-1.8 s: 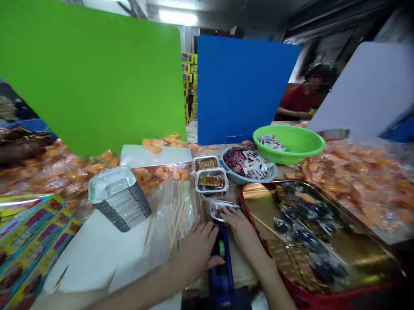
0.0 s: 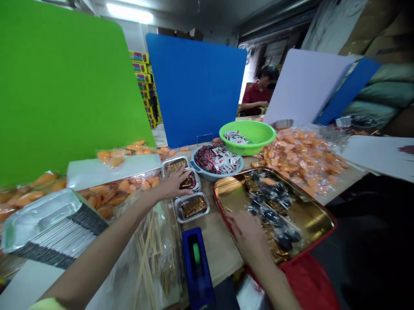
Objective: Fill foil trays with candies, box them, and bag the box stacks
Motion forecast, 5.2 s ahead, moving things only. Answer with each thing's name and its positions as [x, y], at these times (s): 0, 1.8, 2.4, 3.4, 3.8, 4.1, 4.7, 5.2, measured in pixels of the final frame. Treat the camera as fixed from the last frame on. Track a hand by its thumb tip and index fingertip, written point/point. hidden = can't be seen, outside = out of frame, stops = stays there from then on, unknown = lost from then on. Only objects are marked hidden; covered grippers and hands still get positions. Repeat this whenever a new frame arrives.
foil tray: hidden hidden [78, 199] [207, 211] [211, 200] [210, 206] [213, 211] [215, 221]
dark round wrapped candy: hidden [272, 199] hidden [210, 208] [214, 197] [214, 203] [220, 209] [219, 220]
white and red sachet: hidden hidden hidden [219, 155] [208, 188] [204, 205] [208, 210] [206, 220]
red and green candy packet: hidden hidden hidden hidden hidden [211, 163] [213, 223] [212, 233]
right hand: [232, 219]/[225, 215] [266, 197]/[264, 199] unknown

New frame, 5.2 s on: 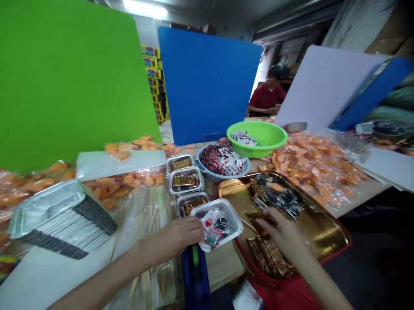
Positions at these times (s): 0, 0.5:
foil tray: [217, 224] [204, 232]
gold candy packet: [259, 220] [200, 233]
left hand: [198, 235]/[203, 247] [185, 242]/[192, 252]
right hand: [257, 221]/[258, 221] [222, 244]/[203, 229]

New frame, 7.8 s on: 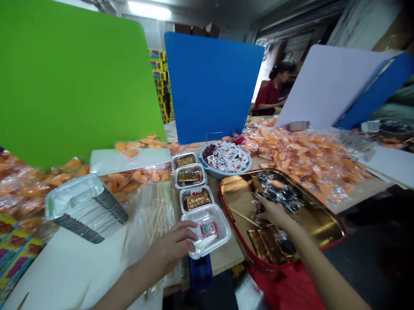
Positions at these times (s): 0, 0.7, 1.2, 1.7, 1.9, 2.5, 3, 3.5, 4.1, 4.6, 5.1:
foil tray: [206, 230] [214, 217] [212, 216] [211, 217] [210, 218] [209, 222] [203, 220] [196, 201] [193, 198] [193, 194] [193, 194]
red and green candy packet: [209, 229] [214, 217] [212, 218] [211, 215] [211, 218] [209, 221] hidden hidden hidden hidden hidden
dark round wrapped candy: [260, 205] [217, 216] [215, 217] [214, 215] [213, 217] [212, 222] hidden hidden hidden hidden hidden
white and red sachet: hidden [231, 165] [208, 231] [205, 234] [203, 234] [202, 237] hidden hidden hidden hidden hidden
gold candy packet: hidden hidden hidden hidden hidden [265, 182] [207, 224] [195, 204] [195, 201] stops
left hand: [189, 247]/[195, 254] [201, 237]/[204, 242] [198, 236]/[200, 240] [197, 237]/[197, 230] [193, 236]/[197, 237] [195, 240]/[194, 234] [193, 243]/[197, 248] [155, 215]/[157, 199] [85, 202]/[84, 192] unknown
right hand: [261, 214]/[259, 208] [230, 169]/[229, 167] [238, 174]/[236, 176] [263, 175]/[264, 170] [261, 187]/[261, 187] [260, 180]/[260, 181] [216, 237]/[209, 205] [207, 212]/[193, 209] [199, 216]/[192, 202] [229, 188]/[225, 181] [232, 168]/[231, 164]

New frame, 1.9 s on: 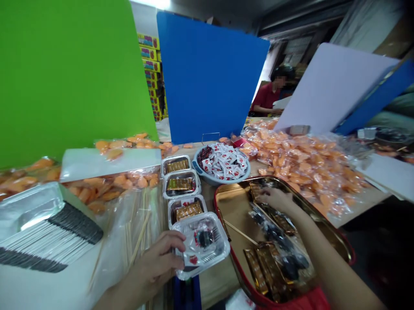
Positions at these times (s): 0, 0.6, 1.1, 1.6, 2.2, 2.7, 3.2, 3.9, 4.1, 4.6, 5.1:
foil tray: [201, 245] [199, 251] [186, 261] [181, 221] [178, 215] [181, 214] stops
foil tray: hidden hidden hidden hidden hidden hidden [105, 199] [196, 202] [192, 202] [210, 222] [212, 239]
gold candy packet: hidden [265, 191] [197, 257] [185, 220] [185, 214] stops
white and red sachet: hidden hidden hidden hidden hidden hidden [232, 166] [195, 208] [190, 211] [203, 222] [204, 236]
red and green candy packet: hidden hidden hidden hidden hidden hidden hidden hidden [205, 157] [215, 222] [215, 234]
left hand: [180, 264]/[185, 265] [182, 269]/[182, 259] [179, 275]/[184, 281] [130, 241]/[132, 224] [30, 227]/[35, 210] unknown
right hand: [261, 198]/[260, 197] [259, 188]/[259, 189] [208, 271]/[201, 230] [198, 230]/[182, 226] [190, 232]/[182, 215] [225, 201]/[221, 192] [229, 175]/[228, 170] [202, 162]/[203, 164] [205, 159]/[204, 161] [247, 185]/[248, 188] [244, 188]/[239, 185]

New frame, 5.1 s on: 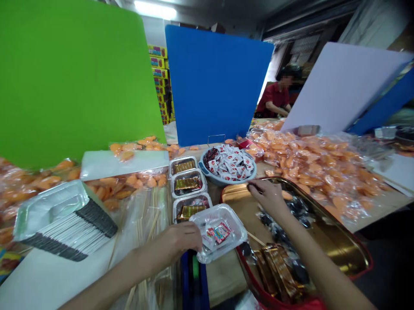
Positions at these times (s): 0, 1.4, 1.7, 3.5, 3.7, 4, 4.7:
foil tray: [218, 232] [201, 238] [197, 181] [188, 183] stops
gold candy packet: hidden [194, 237] [192, 183] [187, 183] stops
white and red sachet: hidden hidden hidden [231, 165] [231, 160] [188, 204] [191, 202]
left hand: [200, 247]/[200, 258] [181, 245]/[181, 247] [147, 216]/[154, 203] unknown
right hand: [250, 188]/[245, 186] [204, 261]/[188, 239] [201, 193]/[186, 188] [230, 165]/[232, 168] [228, 156]/[230, 162] [201, 163]/[201, 172] [219, 152]/[218, 157]

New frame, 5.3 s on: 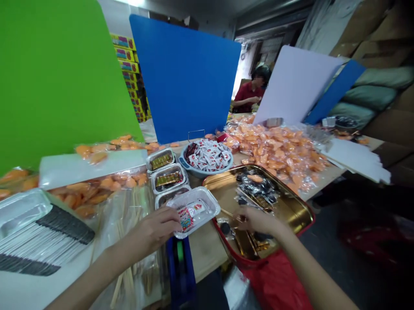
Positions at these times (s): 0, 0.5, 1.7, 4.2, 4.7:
foil tray: [193, 210] [196, 218] [198, 235] [172, 203] [172, 203]
white and red sachet: [197, 208] [199, 213] [202, 229] hidden hidden
red and green candy packet: [184, 218] [187, 226] [184, 245] hidden hidden
dark round wrapped candy: [225, 228] [225, 228] [193, 239] hidden hidden
gold candy packet: hidden hidden [244, 209] [173, 202] [173, 202]
left hand: [177, 228]/[183, 233] [179, 236]/[184, 241] [178, 256]/[179, 252] unknown
right hand: [241, 226]/[237, 222] [232, 233]/[227, 221] [238, 218]/[236, 206] [215, 155]/[215, 162] [188, 153]/[184, 157]

